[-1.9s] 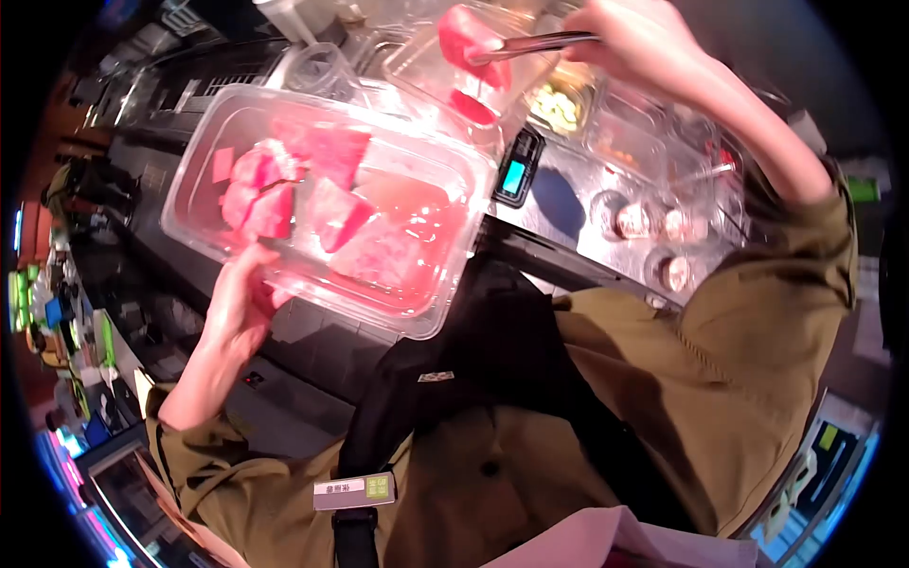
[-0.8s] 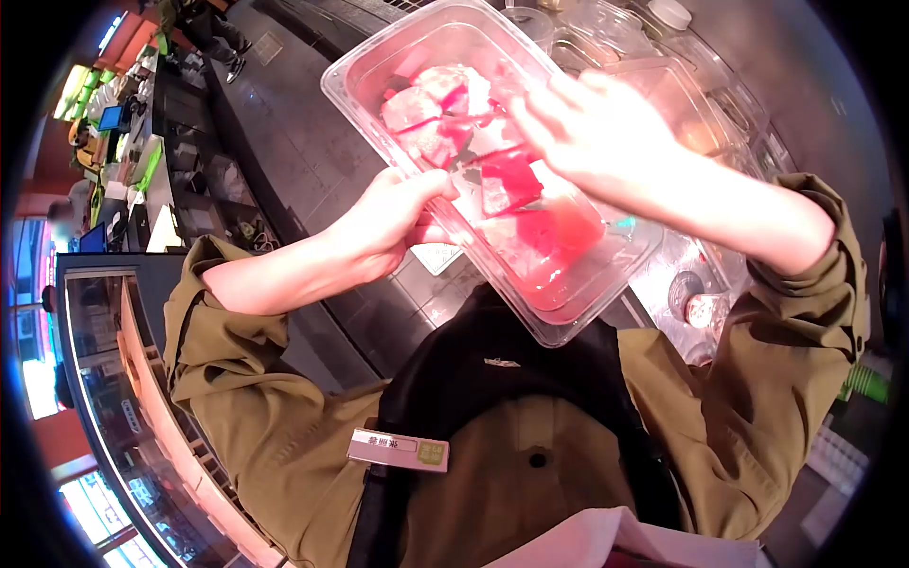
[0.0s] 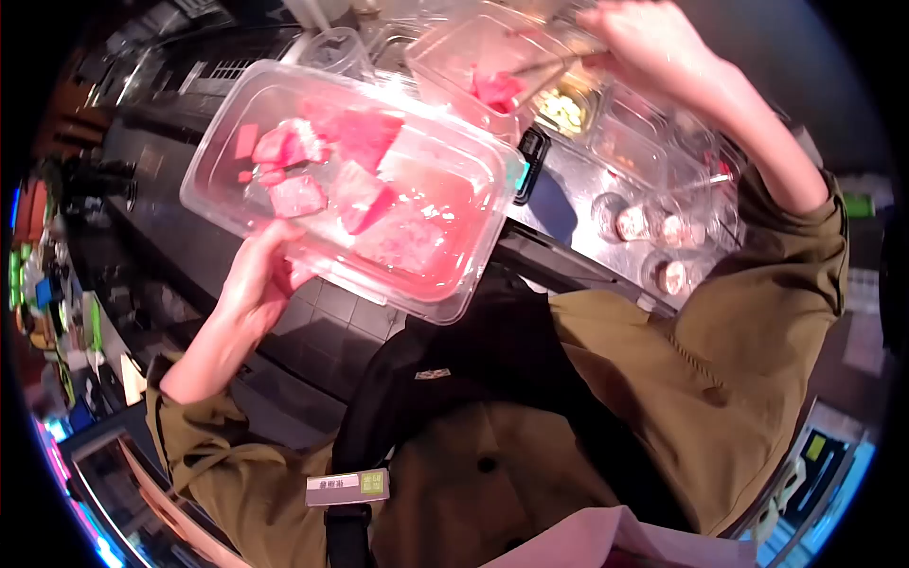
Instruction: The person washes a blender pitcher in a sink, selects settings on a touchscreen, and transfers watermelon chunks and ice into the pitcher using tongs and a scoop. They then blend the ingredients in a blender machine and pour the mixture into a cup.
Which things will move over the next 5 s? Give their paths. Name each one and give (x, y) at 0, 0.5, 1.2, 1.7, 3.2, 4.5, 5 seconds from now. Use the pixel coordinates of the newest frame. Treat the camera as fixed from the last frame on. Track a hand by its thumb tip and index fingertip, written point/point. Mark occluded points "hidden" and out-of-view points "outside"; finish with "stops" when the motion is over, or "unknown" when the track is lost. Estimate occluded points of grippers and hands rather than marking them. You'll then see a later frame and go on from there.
clear rectangular watermelon tub: (351, 190) (344, 196) (329, 234) (355, 221) (651, 306) hidden hidden
metal tongs: (557, 54) (441, 85) (298, 158) (525, 16) (681, 457) (814, 367) (506, 37)
stainless steel fridge door: hidden hidden hidden hidden (683, 392) (749, 396) hidden
watermelon chunk: (496, 88) (513, 69) hidden hidden hidden hidden hidden
left hand: (298, 228)/(304, 225) (287, 234)/(293, 238) (312, 270)/(324, 253) (320, 261)/(332, 251) (637, 310)/(635, 310) (686, 387)/(699, 350) (350, 169)/(325, 128)
right hand: (609, 47)/(596, 25) outside (337, 151)/(326, 129) (551, 35)/(570, 26) (669, 457)/(672, 459) (803, 385)/(797, 370) (534, 37)/(549, 28)

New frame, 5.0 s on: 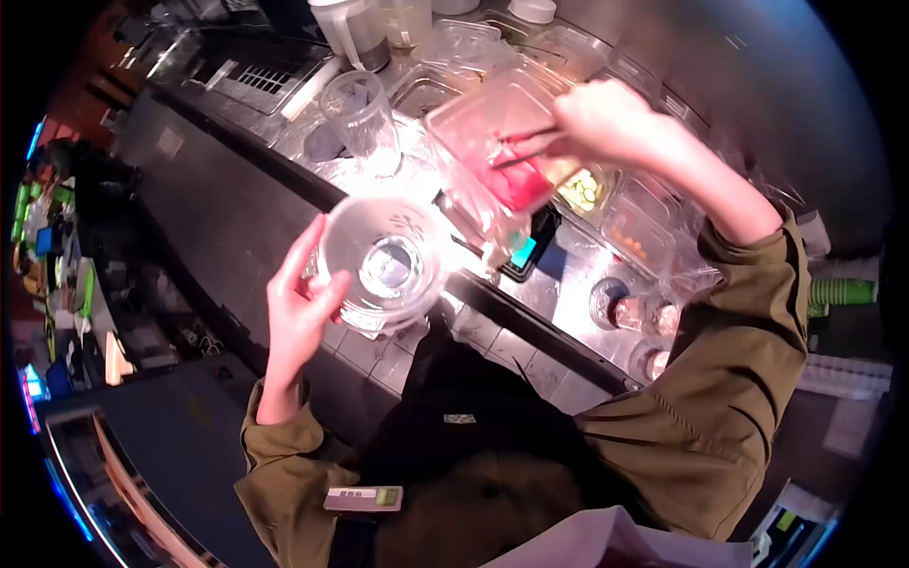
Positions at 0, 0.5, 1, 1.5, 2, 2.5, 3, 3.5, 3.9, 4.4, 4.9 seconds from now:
metal tongs: (533, 143) (497, 136) (493, 136) (490, 167) (501, 125) (514, 142) (505, 145) (457, 107) (501, 185) (504, 187) (488, 192)
clear plastic drink cup: (381, 260) (384, 164) (378, 157) (369, 113) (361, 90) (362, 112) (358, 111) (357, 115) (357, 120) (355, 108) (363, 101)
watermelon chunk: hidden hidden hidden (502, 153) (479, 119) (372, 148) (365, 139) (365, 130) (358, 140) stops
left hand: (348, 280)/(326, 225) (356, 205)/(361, 170) (350, 204)/(357, 166) (348, 190)/(357, 157) (327, 177)/(336, 141) (329, 169)/(337, 130) (336, 160)/(340, 119) (336, 148)/(337, 106) (335, 155)/(337, 113) (342, 157)/(342, 120) (350, 165)/(348, 131)
right hand: (563, 152)/(582, 139) (513, 160)/(525, 165) (507, 162)/(514, 168) (512, 180)/(518, 183) (521, 122)/(553, 120) (553, 155)/(561, 141) (541, 161)/(546, 158) (514, 120)/(509, 80) (537, 200)/(540, 191) (529, 200)/(532, 199) (504, 193)/(518, 196)

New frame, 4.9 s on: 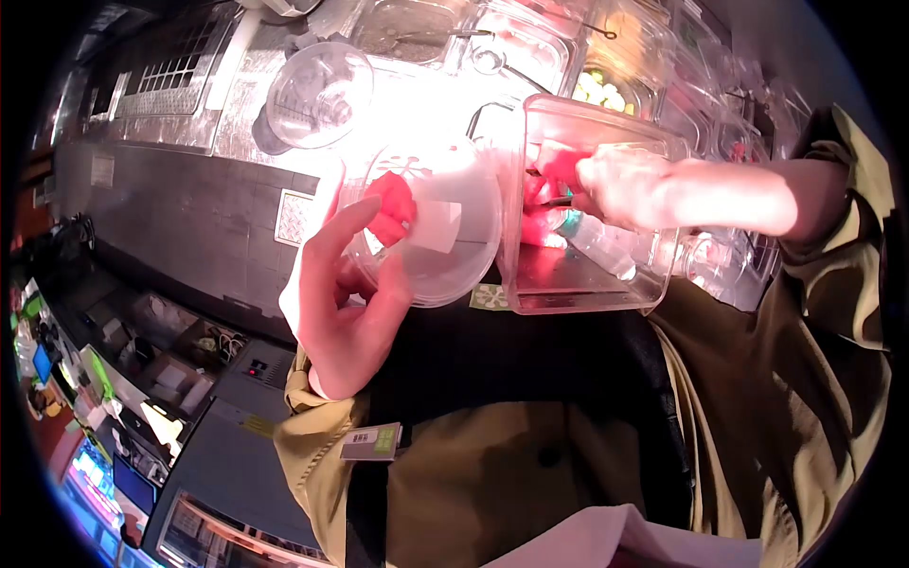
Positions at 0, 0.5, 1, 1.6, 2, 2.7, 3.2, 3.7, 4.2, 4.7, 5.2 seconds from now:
metal tongs: (560, 196) (570, 208) (593, 206) (604, 249) (817, 139) (780, 251) hidden hidden hidden hidden hidden
clear blender pitcher with watermelon: (591, 207) (591, 207) (591, 207) (591, 207) (591, 207) (591, 207) (591, 207) (388, 448) (109, 349) (39, 211) hidden
clear plastic drink cup: (423, 223) (430, 225) (434, 234) (429, 240) (233, 236) (224, 82) (220, 72) (220, 72) (220, 72) (220, 72) hidden
watermelon chunk: (389, 206) (406, 208) (417, 215) (390, 232) hidden hidden hidden hidden hidden hidden hidden
watermelon chunk: hidden hidden (548, 212) (455, 256) hidden hidden hidden hidden hidden hidden hidden
left hand: (393, 262)/(365, 208) (386, 264)/(353, 204) (377, 260)/(345, 204) (371, 270)/(345, 209) (201, 277)/(180, 265) (176, 112)/(162, 133) (639, 299)/(622, 255) (434, 447)/(428, 452) (154, 387)/(157, 392) (42, 232)/(44, 234) unknown
right hand: (584, 202)/(598, 200) (594, 219)/(614, 227) (631, 234)/(639, 237) (684, 261)/(683, 192) (848, 263)/(860, 188) (772, 285)/(761, 287) (652, 126)/(658, 88) unknown

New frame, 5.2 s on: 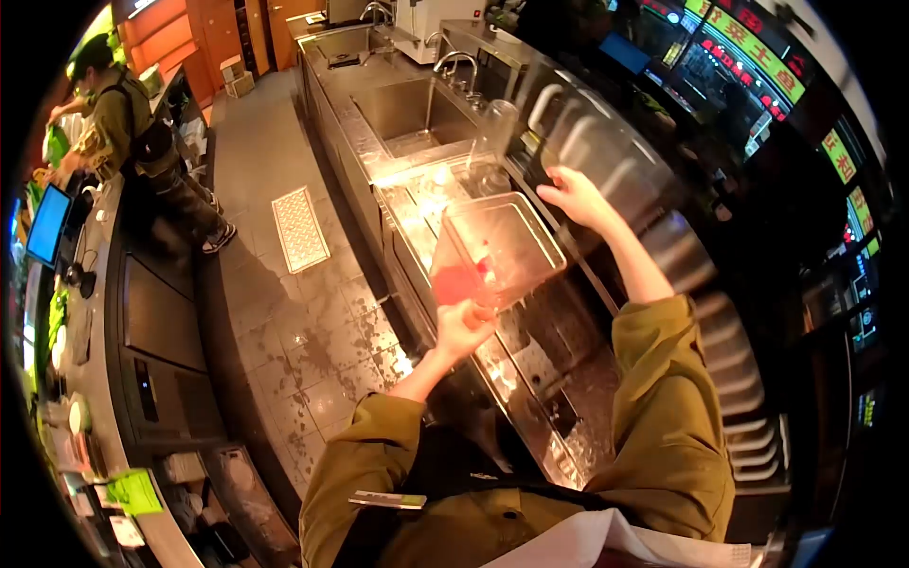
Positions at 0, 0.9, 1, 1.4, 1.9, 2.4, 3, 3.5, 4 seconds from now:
clear blender pitcher with watermelon: (491, 256) (491, 212) stops
clear measuring cup: (494, 131) (385, 178) (353, 270) (443, 411) (470, 402) (562, 370) (659, 409) (574, 358) (621, 349)
metal ice scoop: hidden hidden hidden (547, 400) (605, 397) (581, 395) (688, 407) (563, 445) (591, 442)
left hand: (496, 324)/(486, 317) (299, 188)/(341, 191) (289, 234)/(315, 228) (460, 421)/(399, 391) (493, 418)/(454, 385) (551, 387)/(588, 355) (637, 425)/(668, 376) (592, 379)/(541, 325) (611, 352)/(610, 307)
right hand: (542, 192)/(550, 174) (398, 212)/(392, 165) (426, 323)/(419, 282) (550, 412)/(551, 413) (605, 405)/(610, 410) (597, 411)/(595, 415) (721, 409)/(719, 414) (584, 440)/(587, 439) (614, 453)/(611, 456)

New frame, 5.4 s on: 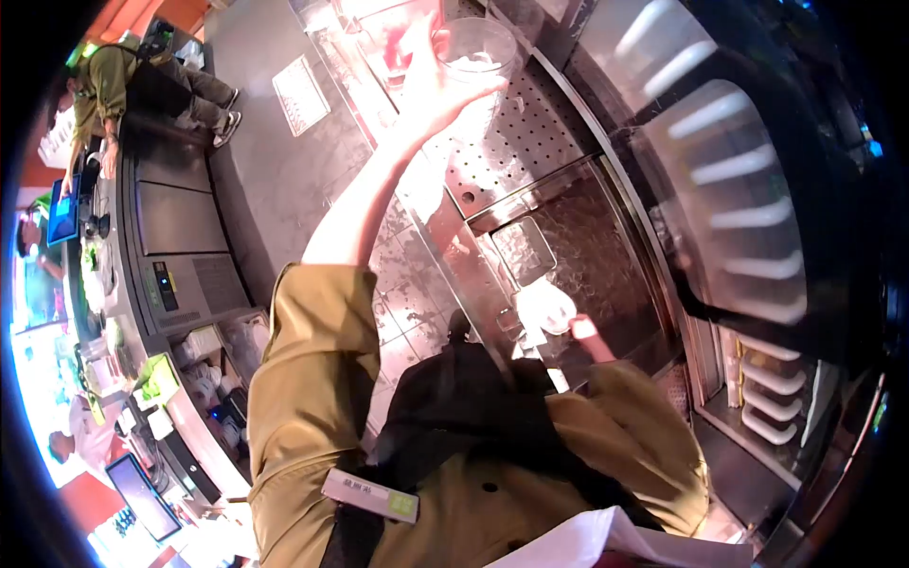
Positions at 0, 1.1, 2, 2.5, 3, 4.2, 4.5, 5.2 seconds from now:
clear blender pitcher with watermelon: (395, 31) (395, 31) outside (381, 13) (331, 20) outside outside outside
clear measuring cup: (473, 68) (481, 71) outside outside hidden hidden hidden hidden
metal ice scoop: (547, 307) (614, 189) (514, 244) (514, 244) hidden hidden hidden hidden
left hand: (503, 94)/(431, 16) (511, 110)/(429, 34) outside outside outside outside outside outside
right hand: (563, 318)/(561, 324) (654, 207)/(661, 211) (340, 45)/(365, 40) (390, 69)/(404, 61) (339, 64)/(354, 52) outside outside outside

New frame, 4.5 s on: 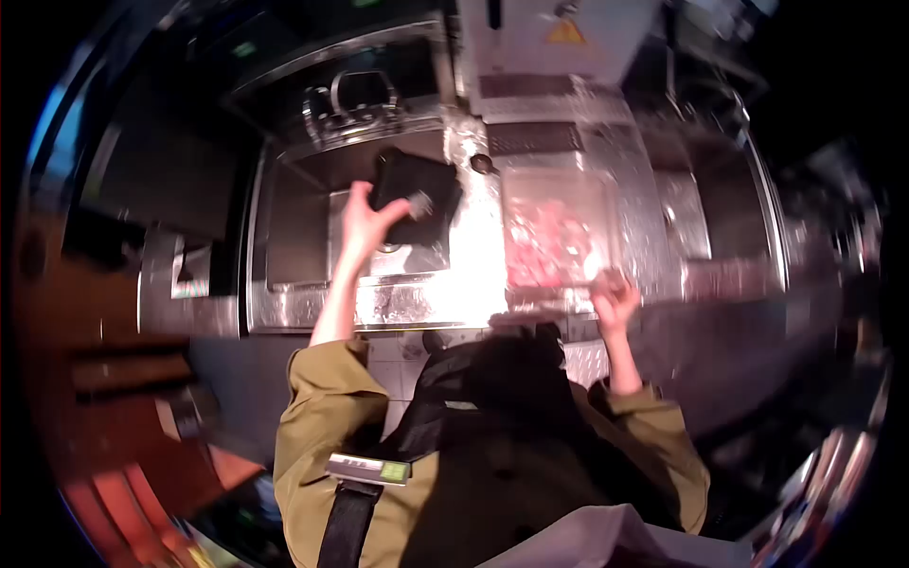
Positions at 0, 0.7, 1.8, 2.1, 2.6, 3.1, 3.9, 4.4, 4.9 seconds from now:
clear blender pitcher with watermelon: (557, 239) (498, 246) (432, 218) (241, 106) (234, 10) outside stops
black square pitcher lid: (415, 199) (521, 212) (438, 193) (203, 62) hidden hidden hidden hidden hidden
lidded blender pitcher with orange mixture: hidden hidden outside outside outside outside outside outside (321, 93)
left hand: (410, 208)/(378, 186) (503, 292)/(531, 267) (209, 10)/outside unknown
right hand: (599, 292)/(603, 274) (573, 213)/(591, 172) (473, 283)/(488, 287) (219, 87)/(227, 74) unknown

